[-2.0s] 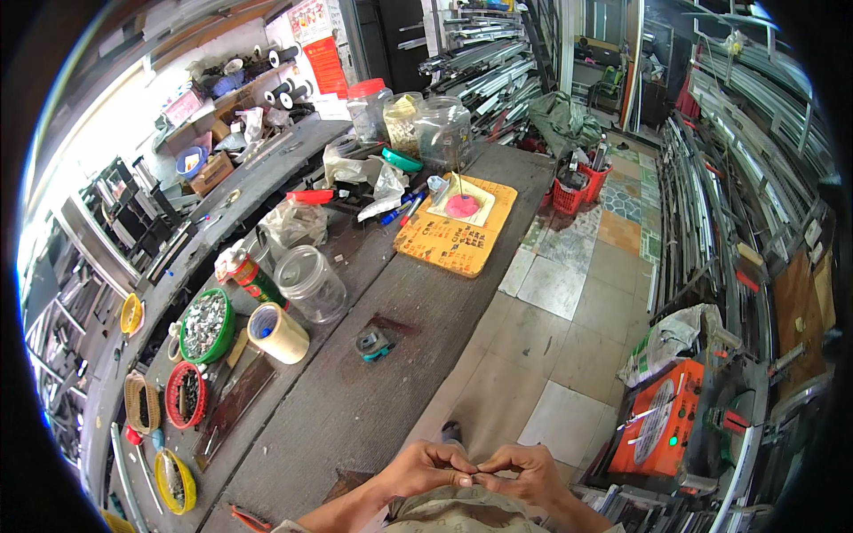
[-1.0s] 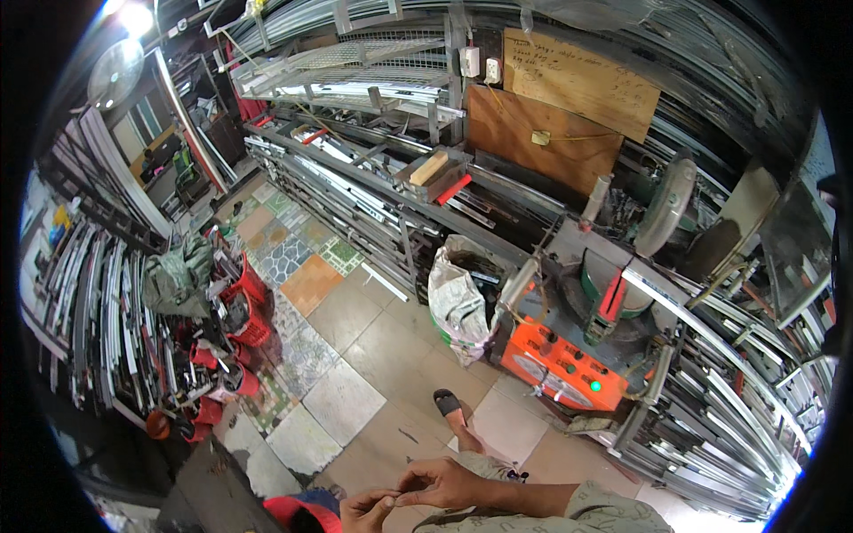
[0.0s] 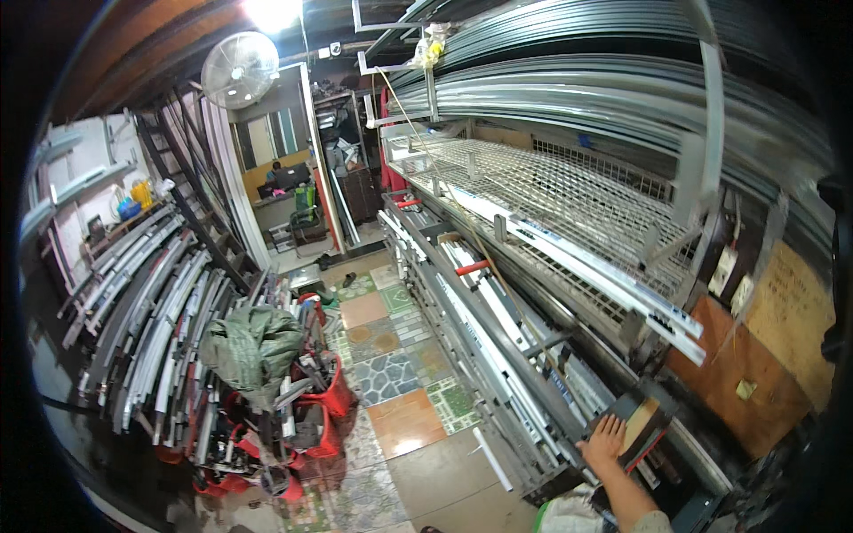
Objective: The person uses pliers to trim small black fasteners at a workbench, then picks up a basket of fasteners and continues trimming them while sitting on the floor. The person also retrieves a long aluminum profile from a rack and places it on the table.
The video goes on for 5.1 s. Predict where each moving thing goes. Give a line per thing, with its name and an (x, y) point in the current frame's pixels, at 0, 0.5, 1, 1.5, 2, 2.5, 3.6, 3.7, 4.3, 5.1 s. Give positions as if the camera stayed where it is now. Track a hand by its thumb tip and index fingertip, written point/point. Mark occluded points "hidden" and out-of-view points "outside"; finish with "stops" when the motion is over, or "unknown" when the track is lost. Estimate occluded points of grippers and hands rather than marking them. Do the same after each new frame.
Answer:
white aluminum profiles with blue labels: (586, 263) (586, 263) (586, 263) (586, 263) (540, 242) (563, 250) (493, 289) (479, 291) (481, 342) (467, 459)
sliding metal stop with wooden block: (633, 426) (612, 404) (489, 284) (396, 180) (396, 180) (396, 180) (396, 180) (396, 180) (396, 180) hidden
left hand: outside (362, 480)/(369, 481) (356, 438)/(360, 441) (335, 407)/(336, 406) (363, 380)/(366, 381) (412, 344)/(413, 348) (432, 299)/(454, 304) (425, 303)/(443, 309) (387, 380)/(401, 398) (351, 463)/(360, 488)
right hand: (579, 442)/(607, 416) (558, 419)/(587, 399) (439, 272)/(446, 263) (548, 265)/(572, 238) (550, 262)/(579, 254) (550, 253)/(575, 247) (415, 335)/(434, 334) (398, 342)/(413, 343) (355, 439)/(363, 449) (326, 485)/(321, 491)

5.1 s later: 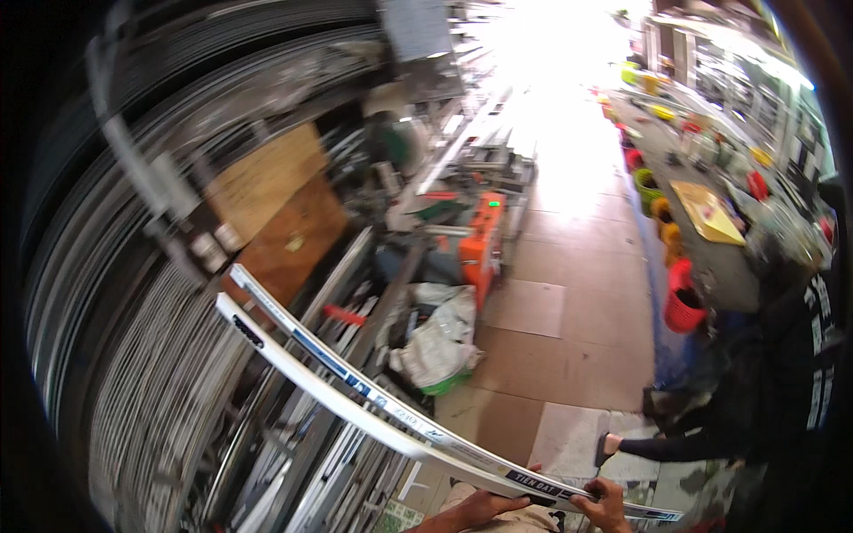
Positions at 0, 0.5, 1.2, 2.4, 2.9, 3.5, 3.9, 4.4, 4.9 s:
white aluminum profiles with blue labels: (426, 440) (497, 299) (578, 204) (584, 133) (582, 109) (626, 103) (627, 96) (633, 106) (634, 104)
left hand: (528, 502)/(539, 474) (531, 393)/(545, 387) (592, 234)/(594, 247) (587, 116)/(589, 122) (579, 103)/(582, 108) (567, 94)/(569, 98) (583, 91)/(585, 97) (584, 88)/(586, 94) (588, 81)/(591, 79)
right hand: (574, 496)/(584, 493) (558, 431)/(564, 440) (589, 277)/(595, 275) (595, 139)/(598, 142) (590, 106)/(593, 109) (606, 84)/(612, 84) (616, 84)/(622, 84) stops

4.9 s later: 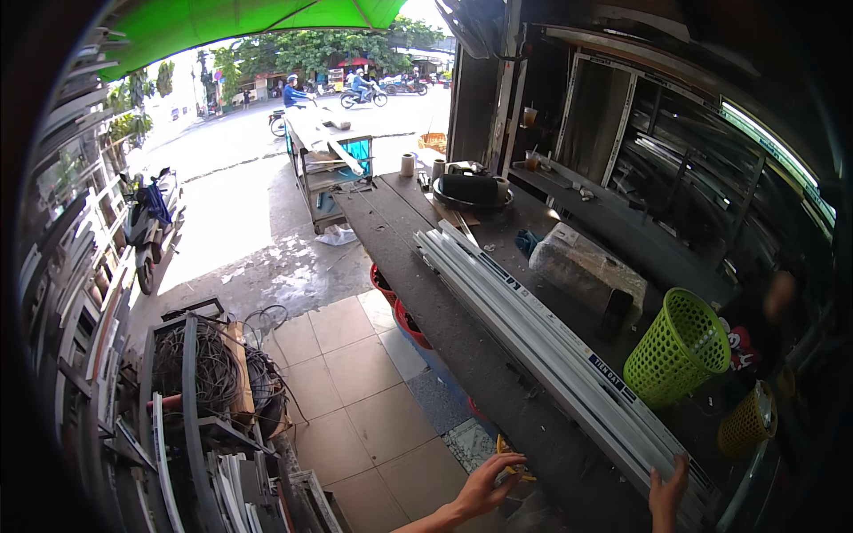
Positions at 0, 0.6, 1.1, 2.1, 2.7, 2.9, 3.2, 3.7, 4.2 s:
white aluminum profiles with blue labels: (570, 346) (671, 453) stops
left hand: (518, 479)/(525, 460) (577, 483)/(586, 465) (578, 475)/(584, 461) outside unknown
right hand: (653, 474)/(679, 459) outside outside outside unknown

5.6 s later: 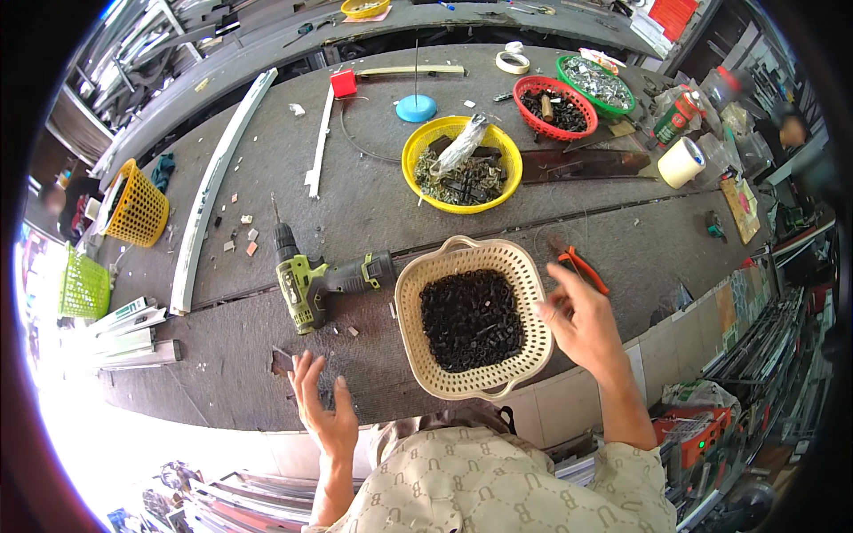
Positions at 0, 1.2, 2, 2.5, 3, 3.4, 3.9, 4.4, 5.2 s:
beige basket of black fasteners: (472, 318) (246, 451) (174, 431) (206, 440) (217, 416) (172, 448) (141, 473) (112, 443) (75, 421)
left hand: (339, 383)/(322, 360) (235, 482)/(226, 446) (170, 454)/(165, 430) (193, 454)/(192, 428) (210, 453)/(203, 422) (180, 480)/(176, 459) (149, 496)/(147, 487) (118, 462)/(119, 458) (78, 436)/(78, 431)
right hand: (538, 308)/(545, 279) (218, 456)/(215, 447) (162, 452)/(161, 440) (199, 467)/(198, 459) (216, 454)/(209, 444) (154, 464)/(152, 463) (121, 461)/(120, 459) (96, 428)/(97, 426) (72, 405)/(74, 409)

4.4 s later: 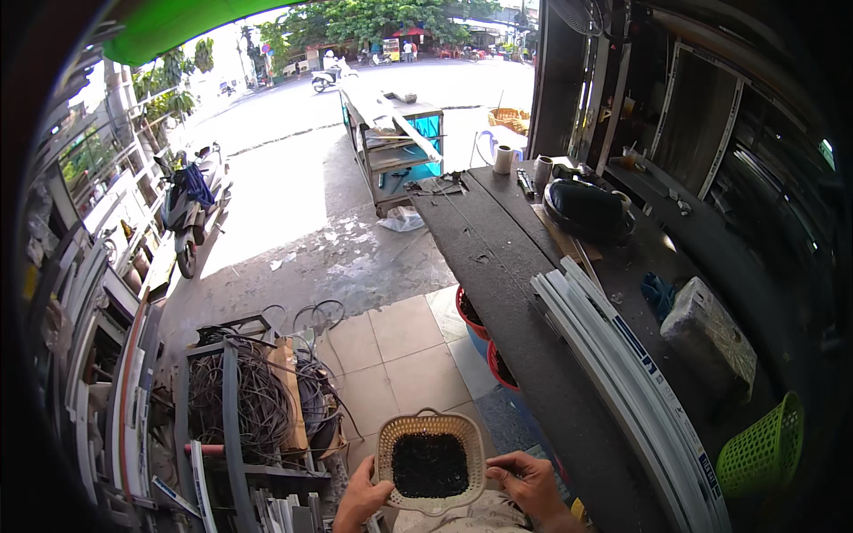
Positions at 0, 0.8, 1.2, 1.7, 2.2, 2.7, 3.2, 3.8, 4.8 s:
beige basket of black fasteners: (429, 462) (344, 196) (386, 145) (422, 129) (500, 115) (504, 116) (509, 116) (551, 130) (678, 199)
left hand: (388, 484)/(386, 462) (316, 207)/(323, 202) (361, 152)/(370, 149) (409, 134)/(423, 133) (438, 164)/(443, 165) (451, 180)/(442, 184) (454, 176)/(444, 182) (531, 127)/(538, 140) (667, 194)/(671, 202)
right hand: (489, 472)/(488, 465) (387, 210)/(378, 211) (407, 152)/(404, 165) (420, 146)/(420, 153) (497, 128)/(496, 138) (514, 127)/(514, 135) (521, 128)/(521, 135) (550, 141)/(551, 143) (622, 193)/(637, 194)

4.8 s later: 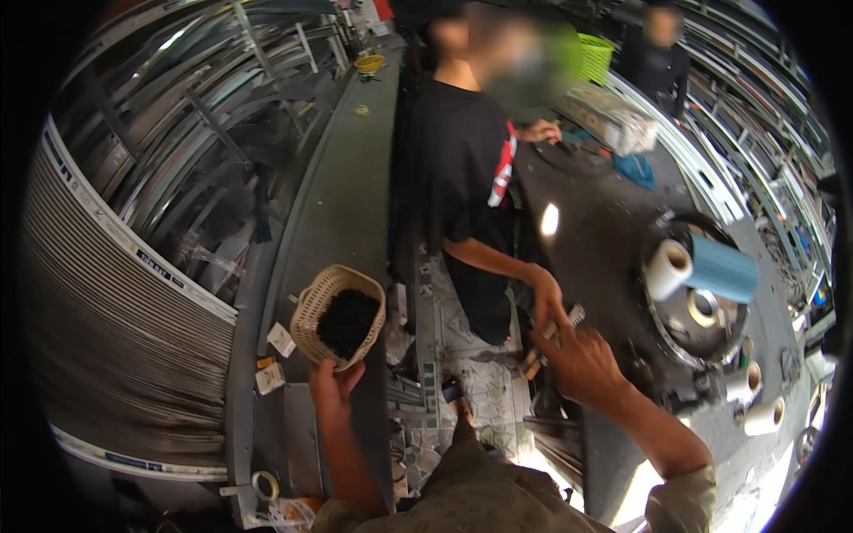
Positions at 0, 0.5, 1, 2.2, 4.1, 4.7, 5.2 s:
beige basket of black fasteners: (339, 317) (316, 255) (314, 262) (335, 199) (564, 187) (585, 189) (585, 189)
metal cutting pliers: (553, 341) (509, 302) (413, 249) (421, 167) (334, 395) (354, 405) (356, 390)
left hand: (332, 358)/(331, 347) (315, 286)/(312, 283) (311, 299)/(292, 302) (325, 215)/(320, 225) (541, 151)/(541, 136) (536, 145)/(547, 148) (530, 150)/(543, 152)
right hand: (561, 364)/(538, 336) (494, 309)/(493, 296) (405, 228)/(411, 259) (410, 159)/(417, 179) (352, 384)/(334, 390) (375, 395)/(357, 399) (385, 399)/(372, 391)

